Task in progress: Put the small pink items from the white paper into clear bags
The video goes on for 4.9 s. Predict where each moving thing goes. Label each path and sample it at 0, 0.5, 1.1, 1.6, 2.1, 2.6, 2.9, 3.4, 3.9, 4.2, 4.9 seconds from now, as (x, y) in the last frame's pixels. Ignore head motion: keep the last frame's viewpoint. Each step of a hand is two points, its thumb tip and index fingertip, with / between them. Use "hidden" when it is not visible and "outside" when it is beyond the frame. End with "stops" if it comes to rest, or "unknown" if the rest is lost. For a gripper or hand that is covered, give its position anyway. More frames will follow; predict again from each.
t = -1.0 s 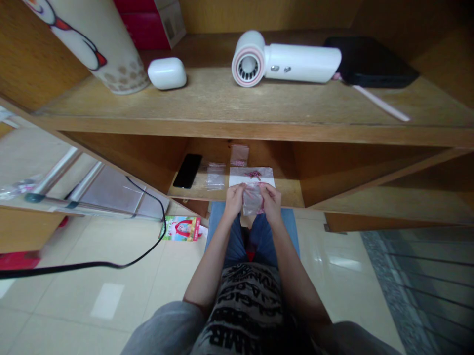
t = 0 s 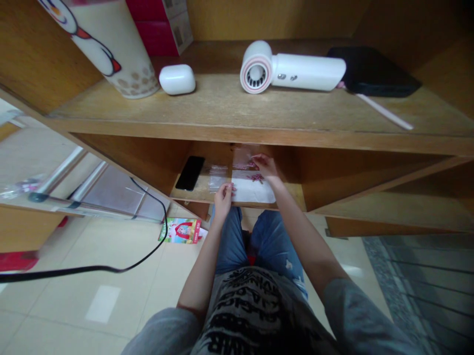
small clear zip bag: (217, 179) (217, 179) (217, 179) (217, 179) (220, 180) (221, 180) (224, 181) (239, 185) (243, 186) (248, 186) (249, 187)
left hand: (230, 185)/(233, 185) (234, 186)/(236, 187) (233, 185)/(234, 185) (223, 189)/(221, 187) (223, 189)/(222, 191) (228, 184)/(218, 177) (223, 183)/(223, 179) (228, 178)/(231, 178) (238, 180)/(241, 178) (248, 196)/(251, 177) (255, 195)/(253, 179)
right hand: (251, 158)/(252, 160) (245, 156)/(244, 158) (254, 159)/(253, 157) (265, 180)/(263, 178) (265, 182)/(262, 181) (268, 183)/(265, 182) (268, 183)/(266, 183) (256, 185)/(252, 184) (251, 190)/(251, 190) (253, 188)/(252, 190) (255, 187)/(253, 190)

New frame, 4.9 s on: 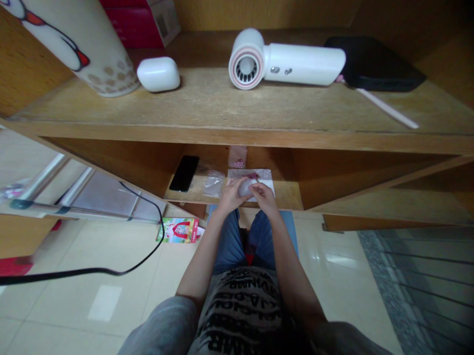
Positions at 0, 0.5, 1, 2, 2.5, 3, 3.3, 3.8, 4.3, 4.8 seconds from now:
right hand: (251, 187)/(249, 189) (259, 178)/(260, 177) (259, 179)/(257, 178) (254, 182)/(252, 181) (263, 183)/(263, 181) (260, 185)/(260, 185) (253, 185)/(253, 184) (252, 179)/(252, 178) (242, 175)/(243, 175) (250, 174)/(249, 174)

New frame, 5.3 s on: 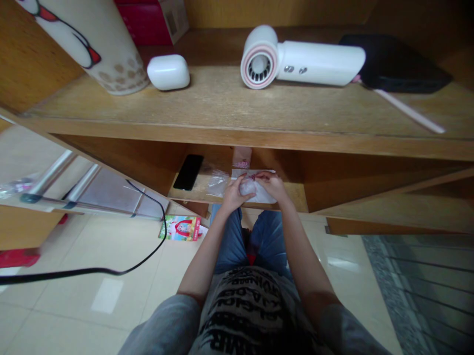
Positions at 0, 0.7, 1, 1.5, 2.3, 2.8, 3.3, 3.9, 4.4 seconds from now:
right hand: (256, 178)/(255, 179) (250, 178)/(249, 177) (252, 177)/(250, 176) (257, 180)/(256, 178) (255, 184)/(254, 184) (264, 173)/(263, 173) (261, 173)/(261, 174) (261, 173)/(261, 174) (254, 184)/(253, 186)

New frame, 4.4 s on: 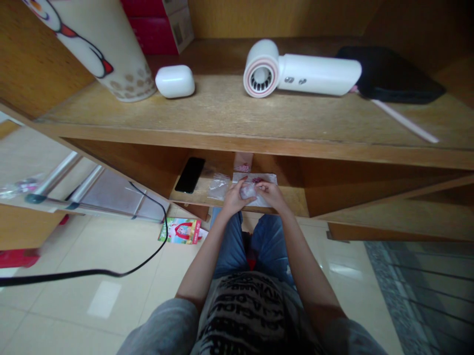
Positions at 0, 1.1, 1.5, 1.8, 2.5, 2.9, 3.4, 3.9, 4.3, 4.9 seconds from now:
left hand: (256, 199)/(248, 179) (255, 199)/(248, 178) (256, 199)/(248, 178) (255, 199)/(248, 178) (255, 199)/(248, 179) (256, 199)/(247, 179) (256, 199)/(247, 179) (255, 199)/(248, 178) (255, 199)/(248, 178) (240, 185)/(234, 176)

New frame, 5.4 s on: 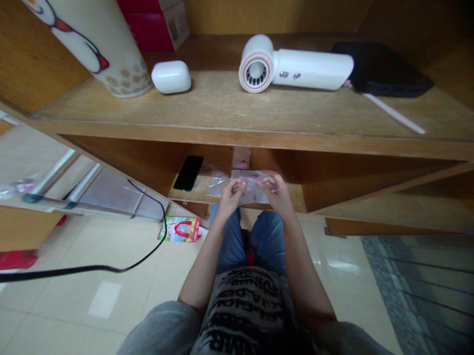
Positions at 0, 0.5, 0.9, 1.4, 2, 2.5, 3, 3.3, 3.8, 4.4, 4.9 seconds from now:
small clear zip bag: (252, 189) (252, 193) (252, 193) (253, 195) (253, 203) (253, 207) (251, 203) (250, 197) (249, 159) (240, 159) (241, 159)
left hand: (246, 183)/(246, 187) (245, 181)/(246, 189) (244, 181)/(245, 184) (245, 183)/(247, 189) (251, 187)/(250, 195) (252, 192)/(254, 197) (249, 187)/(249, 196) (245, 185)/(247, 193) (227, 181)/(229, 181) (230, 182)/(232, 183) (231, 183)/(232, 184)
right hand: (259, 182)/(259, 175) (259, 181)/(255, 188) (261, 181)/(256, 183) (263, 183)/(259, 185) (258, 187)/(257, 190) (255, 191)/(254, 193) (259, 189)/(253, 190) (257, 189)/(253, 189) (253, 159)/(255, 162) (243, 153)/(243, 156) unknown

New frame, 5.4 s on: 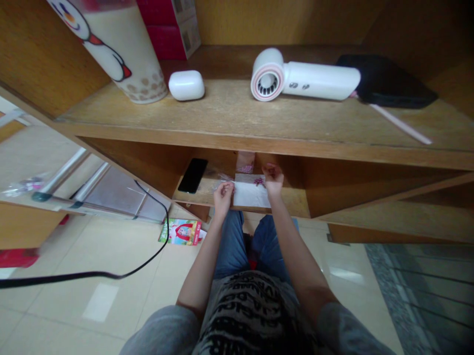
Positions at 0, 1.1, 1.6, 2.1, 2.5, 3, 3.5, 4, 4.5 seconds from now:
small clear zip bag: (220, 184) (227, 184) (250, 189) stops
left hand: (232, 184)/(233, 185) (236, 187)/(226, 173) (256, 194)/(251, 178) stops
right hand: (264, 167)/(265, 166) (274, 188)/(273, 187) (264, 185)/(262, 183) (257, 184)/(254, 182) (257, 183)/(255, 182) (259, 182)/(257, 181) (258, 182)/(256, 179) (257, 182)/(255, 180) (255, 183)/(255, 184)

